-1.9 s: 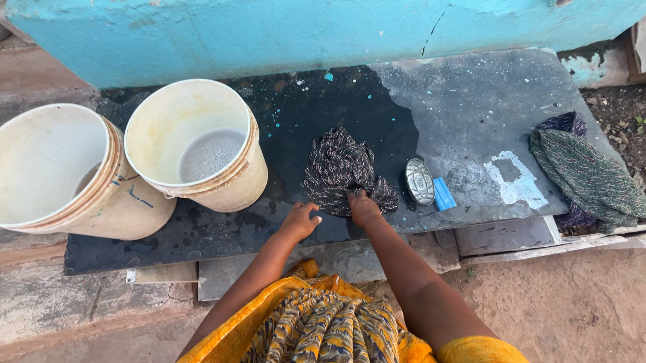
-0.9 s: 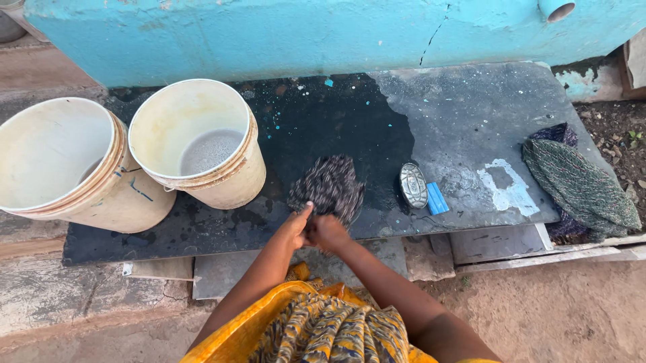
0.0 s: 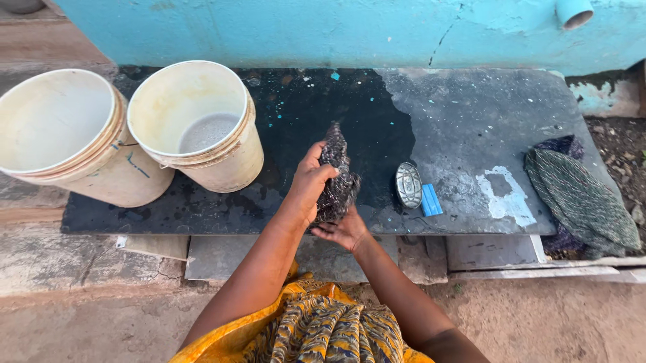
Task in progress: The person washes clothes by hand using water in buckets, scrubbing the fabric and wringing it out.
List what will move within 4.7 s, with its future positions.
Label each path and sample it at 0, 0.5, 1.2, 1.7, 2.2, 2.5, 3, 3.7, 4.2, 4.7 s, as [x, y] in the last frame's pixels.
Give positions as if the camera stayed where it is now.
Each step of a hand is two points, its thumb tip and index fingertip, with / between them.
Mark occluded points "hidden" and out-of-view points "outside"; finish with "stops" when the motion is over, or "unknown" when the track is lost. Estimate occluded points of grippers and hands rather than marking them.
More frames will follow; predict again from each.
black speckled cloth: [336, 179] [346, 184] [237, 77] [225, 132] [223, 132] [227, 132] [223, 133] [229, 144] [235, 153] [235, 153]
left hand: [335, 173]/[338, 146] [333, 184]/[332, 148] [165, 62]/[140, 20] [199, 139]/[202, 134] [197, 141]/[202, 134] [197, 138]/[201, 134] [193, 138]/[197, 143] [192, 145]/[197, 152] [198, 164]/[195, 166] [205, 170]/[202, 164]
right hand: [344, 196]/[327, 201] [347, 172]/[333, 168] [248, 37]/[233, 38] [222, 136]/[227, 134] [217, 133]/[223, 131] [218, 132]/[223, 133] [202, 149]/[221, 152] [201, 177]/[218, 170] [197, 187]/[213, 181] [196, 187]/[208, 178]

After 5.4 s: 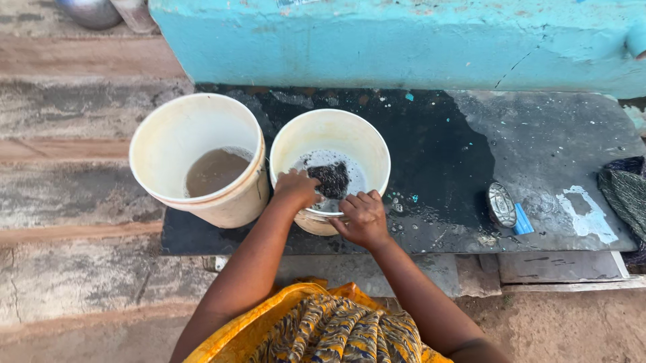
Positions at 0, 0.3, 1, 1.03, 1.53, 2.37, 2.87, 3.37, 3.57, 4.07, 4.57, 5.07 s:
black speckled cloth: [330, 179] [330, 179] [330, 179] [330, 179] [335, 190] [337, 205] [338, 190] [333, 216] [329, 217] [331, 192] [335, 180] [320, 191]
left hand: [323, 201]/[319, 184] [323, 201]/[319, 183] [325, 205]/[325, 187] [325, 205]/[325, 188] [325, 178]/[325, 165] [322, 172]/[322, 162] [319, 169]/[315, 146] [317, 169]/[315, 147] [319, 168]/[316, 145] [308, 167]/[306, 139] [319, 172]/[313, 158] [323, 194]/[325, 180]
right hand: [333, 220]/[343, 209] [337, 222]/[347, 210] [329, 222]/[343, 213] [328, 222]/[343, 214] [334, 200]/[332, 190] [310, 186]/[304, 176] [331, 170]/[325, 166] [342, 177]/[335, 165] [316, 161]/[307, 150] [331, 171]/[323, 168] [357, 139]/[353, 140] [348, 148]/[345, 147]

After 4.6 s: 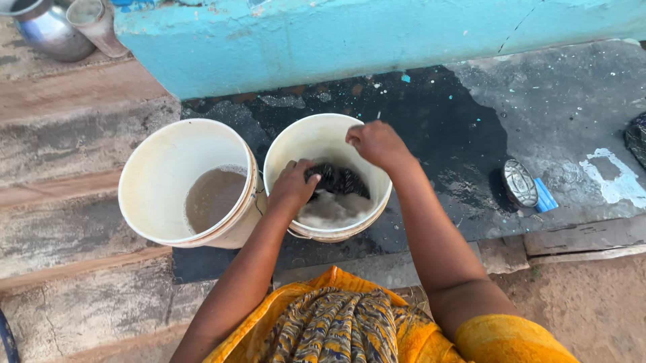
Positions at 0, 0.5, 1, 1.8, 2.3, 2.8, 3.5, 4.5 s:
black speckled cloth: [336, 182] [325, 194] [317, 191] [339, 155] [337, 162] [341, 201] [335, 179] [324, 180]
left hand: [318, 178]/[309, 164] [326, 198]/[327, 183] [349, 189]/[346, 183] [344, 121]/[334, 103] [333, 147]/[324, 135] [338, 221]/[343, 190] [326, 165]/[343, 153] [325, 219]/[344, 191]
right hand: [352, 138]/[349, 139] [344, 151]/[341, 150] [345, 155]/[345, 154] [362, 140]/[355, 137] stops

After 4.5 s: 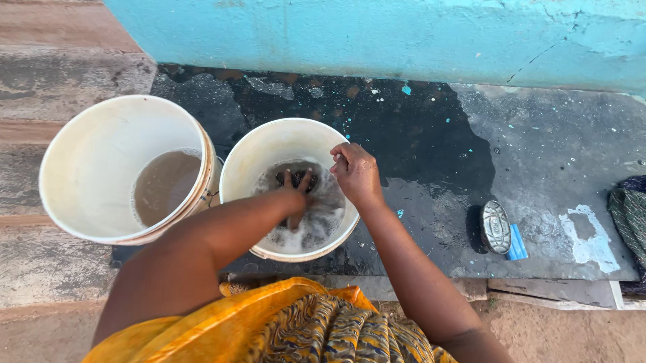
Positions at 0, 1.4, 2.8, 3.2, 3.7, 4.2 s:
black speckled cloth: [298, 184] [309, 194] [306, 180] [316, 183] [303, 188] [310, 194]
left hand: [290, 226]/[317, 198] [284, 163]/[309, 160] [316, 151]/[316, 126] [304, 170]/[305, 152] [311, 215]/[324, 187] [299, 183]/[321, 162]
right hand: [341, 156]/[333, 153] [343, 153]/[337, 148] [348, 149]/[344, 143] [343, 148]/[337, 148] [346, 148]/[339, 147] [349, 147]/[342, 142]

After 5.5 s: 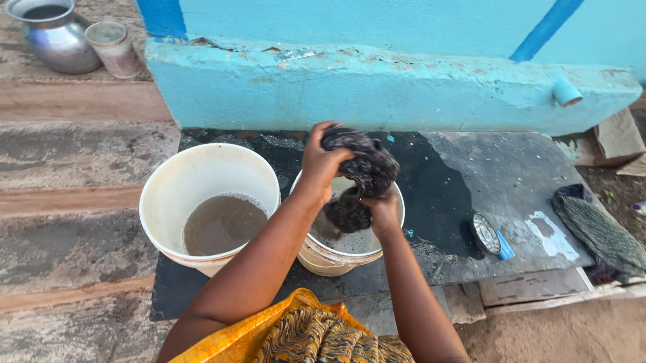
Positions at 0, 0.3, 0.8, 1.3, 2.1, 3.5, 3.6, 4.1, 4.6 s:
black speckled cloth: [360, 171] [368, 191] [365, 195] [357, 200] [358, 198] [359, 212] stops
left hand: [351, 153]/[340, 124] [340, 189]/[330, 172] [339, 205]/[339, 176] [342, 209]/[338, 185] [338, 213]/[331, 187] [343, 232]/[349, 203] stops
right hand: [358, 197]/[368, 173] [395, 189]/[397, 178] [395, 193]/[383, 181] [380, 197]/[362, 186] [381, 216]/[387, 177] [378, 194]/[376, 191] stops

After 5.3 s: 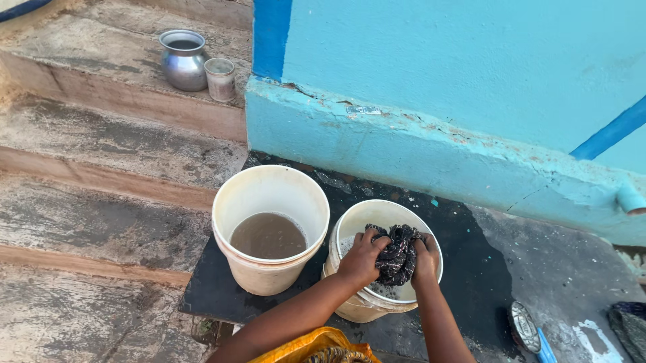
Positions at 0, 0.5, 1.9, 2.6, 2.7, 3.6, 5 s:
black speckled cloth: [396, 254] [376, 226] [277, 232] [275, 239] [274, 237] [270, 242] [281, 253]
left hand: [375, 270]/[388, 243] [344, 235]/[358, 206] [248, 233]/[264, 203] [262, 227]/[267, 218] [261, 227]/[265, 217] [261, 235]/[261, 217] [261, 274]/[275, 265]
right hand: [415, 235]/[414, 229] [408, 219]/[417, 211] [296, 222]/[302, 208] [284, 242]/[288, 237] [282, 243]/[285, 238] [275, 243]/[277, 238] [285, 257]/[284, 235]

